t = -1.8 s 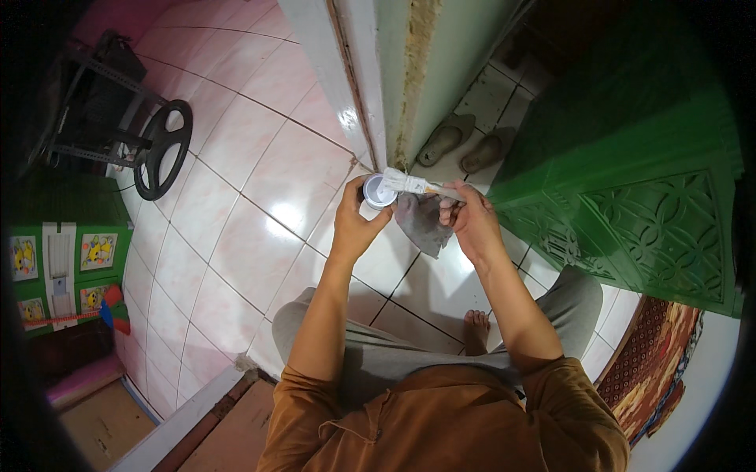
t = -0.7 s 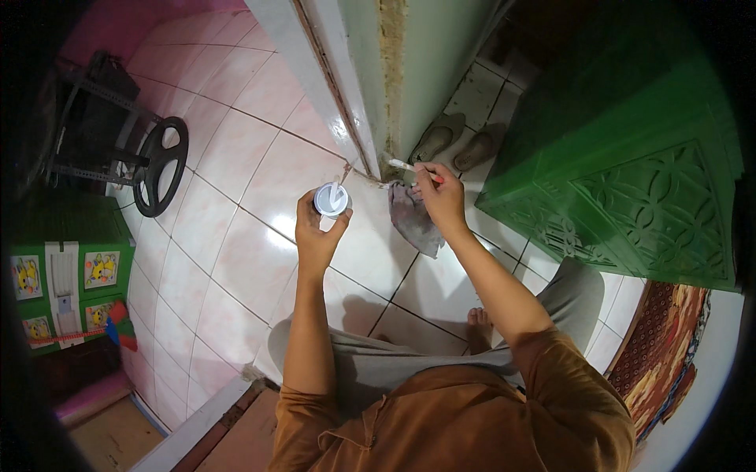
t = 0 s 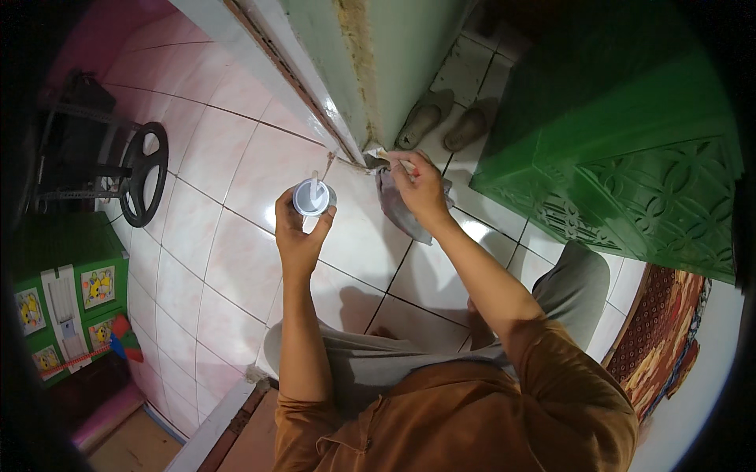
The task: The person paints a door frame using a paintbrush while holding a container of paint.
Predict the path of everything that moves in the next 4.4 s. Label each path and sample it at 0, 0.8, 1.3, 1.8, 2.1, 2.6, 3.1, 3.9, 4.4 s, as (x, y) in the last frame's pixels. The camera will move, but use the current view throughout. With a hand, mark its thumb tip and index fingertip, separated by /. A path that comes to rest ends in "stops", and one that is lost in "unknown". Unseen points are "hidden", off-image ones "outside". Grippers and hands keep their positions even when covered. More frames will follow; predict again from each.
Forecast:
small can of white paint: (313, 198) (311, 204) (308, 210) (312, 203) (306, 201) (299, 203) (280, 225) (301, 244) (309, 236)
wooden-handled paintbrush: (392, 159) (390, 165) (390, 166) (398, 149) (406, 151) (409, 93) outside hidden hidden
left hand: (331, 210)/(303, 187) (329, 216)/(298, 194) (326, 223)/(294, 199) (330, 215)/(299, 192) (323, 212)/(295, 192) (316, 215)/(286, 194) (301, 234)/(268, 216) (323, 253)/(286, 231) (333, 249)/(294, 223)
right hand: (394, 166)/(391, 160) (395, 168)/(394, 164) (394, 171)/(392, 165) (399, 154)/(395, 145) (417, 157)/(412, 147) (422, 100)/(408, 89) (468, 37)/(446, 8) unknown

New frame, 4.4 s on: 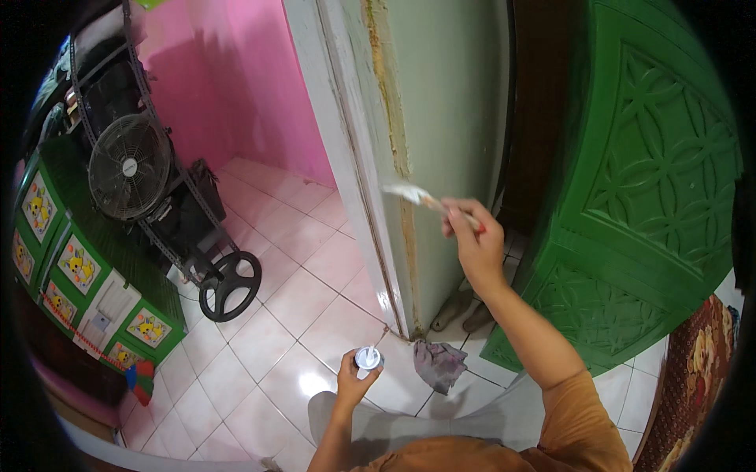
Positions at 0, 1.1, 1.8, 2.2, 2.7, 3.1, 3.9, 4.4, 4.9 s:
wooden-handled paintbrush: (435, 204) (429, 99) (419, 29) (433, 182) outside outside outside outside (450, 188)
right hand: (449, 212)/(443, 204) (448, 96)/(439, 99) (436, 24)/(428, 31) (448, 174)/(443, 178) outside outside outside outside (466, 186)/(461, 190)

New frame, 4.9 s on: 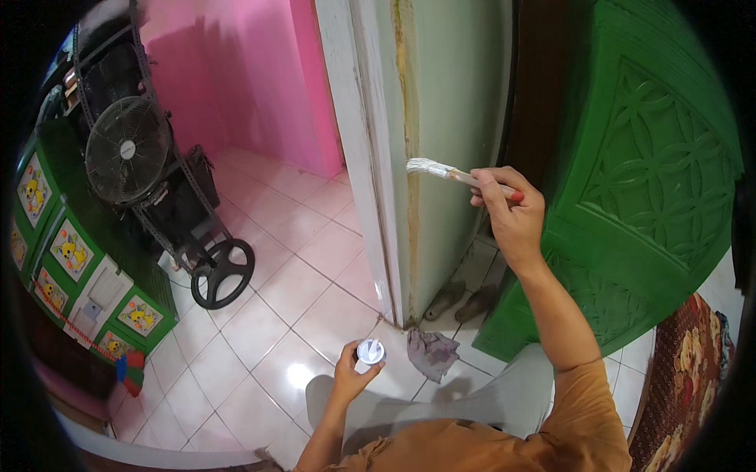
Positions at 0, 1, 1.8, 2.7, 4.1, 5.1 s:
small can of white paint: (370, 353) (411, 349) (421, 349) (423, 318) (381, 345) (379, 347)
wooden-handled paintbrush: (463, 177) (463, 322) (449, 335) (458, 302) outside outside
left hand: (383, 363)/(364, 342) (421, 361)/(405, 338) (429, 363)/(417, 337) (434, 331)/(414, 307) (394, 356)/(372, 335) (391, 359)/(370, 338)
right hand: (479, 177)/(472, 180) (474, 321)/(473, 314) (455, 335)/(454, 329) (484, 284)/(482, 295) outside outside

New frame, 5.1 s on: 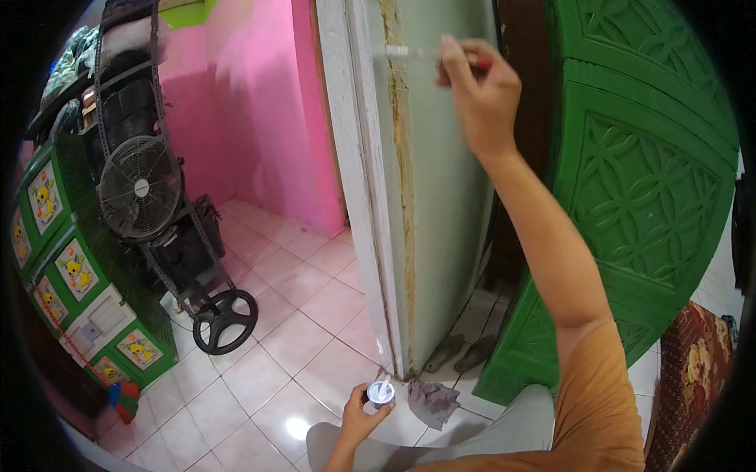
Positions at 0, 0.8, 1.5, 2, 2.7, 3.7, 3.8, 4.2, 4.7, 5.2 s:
small can of white paint: (380, 394) (378, 398) (383, 400) (393, 400) (386, 401) (380, 405) (379, 404) (379, 405) (380, 405) (374, 409)
wooden-handled paintbrush: (428, 55) (421, 158) (441, 242) (387, 155) (365, 174) (370, 214) (382, 250) (374, 211) (387, 192) (391, 265)
left hand: (392, 405)/(372, 387) (391, 409)/(371, 390) (396, 410)/(375, 391) (405, 411)/(385, 391) (398, 412)/(379, 393) (391, 416)/(373, 396) (391, 416)/(372, 396) (391, 417)/(372, 396) (390, 417)/(372, 397) (387, 421)/(368, 402)
right hand: (445, 44)/(442, 56) (428, 145)/(431, 155) (452, 246)/(454, 243) (390, 153)/(398, 143) (387, 209)/(379, 202) (387, 251)/(376, 240) (394, 287)/(382, 274) (375, 206)/(383, 198) (390, 193)/(399, 190) (394, 268)/(398, 262)

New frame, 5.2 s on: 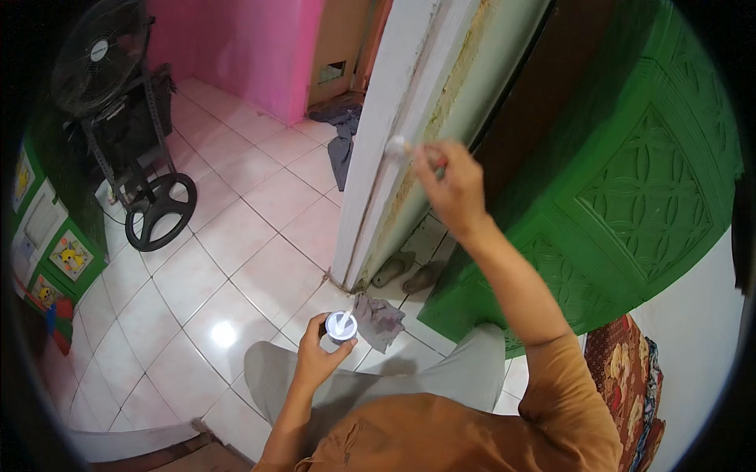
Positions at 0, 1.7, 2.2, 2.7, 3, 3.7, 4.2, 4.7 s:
small can of white paint: (340, 327) (354, 297) (362, 292) (366, 282) (356, 282) (339, 282) (335, 285) (333, 285)
wooden-handled paintbrush: (415, 152) (382, 285) (397, 272) (405, 256) (404, 240) (373, 250) (383, 233) (360, 275)
left hand: (354, 343)/(334, 317) (366, 311)/(345, 286) (374, 305)/(353, 281) (378, 295)/(357, 274) (370, 294)/(348, 275) (355, 294)/(329, 276) (352, 296)/(324, 277) (351, 297)/(322, 278)
right hand: (417, 156)/(426, 151) (385, 283)/(387, 276) (406, 259)/(407, 260) (424, 244)/(422, 248) (416, 244)/(421, 240) (374, 263)/(380, 256) (383, 249)/(391, 242) (362, 285)/(366, 280)

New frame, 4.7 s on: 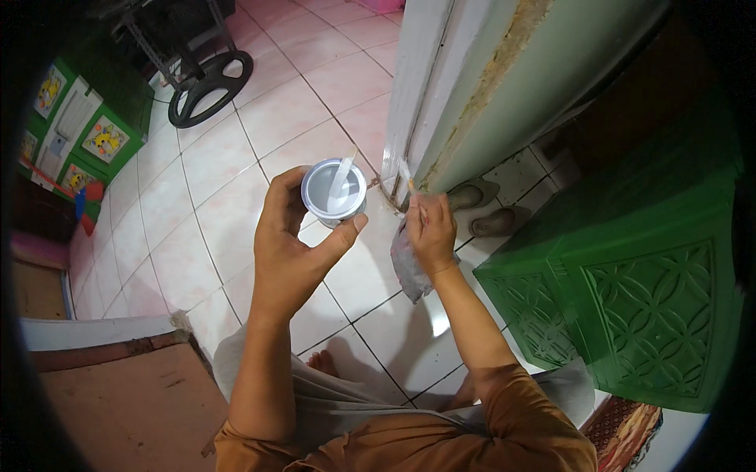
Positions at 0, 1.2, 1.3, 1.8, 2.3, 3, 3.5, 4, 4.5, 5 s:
small can of white paint: (334, 191) (324, 195) (327, 194) (326, 195) (326, 197) (328, 198) (338, 198) (350, 206) (342, 205) (340, 204)
wooden-handled paintbrush: (412, 189) (396, 204) (393, 208) (393, 207) (393, 201) (421, 176) (508, 195) (518, 188) (509, 172) (509, 166)
left hand: (361, 222)/(318, 173) (350, 227)/(309, 176) (355, 226)/(313, 175) (351, 227)/(313, 175) (351, 229)/(314, 177) (354, 231)/(313, 178) (361, 234)/(324, 178) (369, 235)/(338, 186) (361, 231)/(334, 188) (358, 229)/(331, 187)
right hand: (411, 204)/(418, 198) (400, 221)/(404, 218) (393, 221)/(398, 218) (391, 219)/(395, 217) (391, 214)/(395, 213) (418, 198)/(429, 193) (540, 220)/(534, 208) (554, 206)/(541, 201) (535, 195)/(526, 185) (537, 179)/(522, 175)

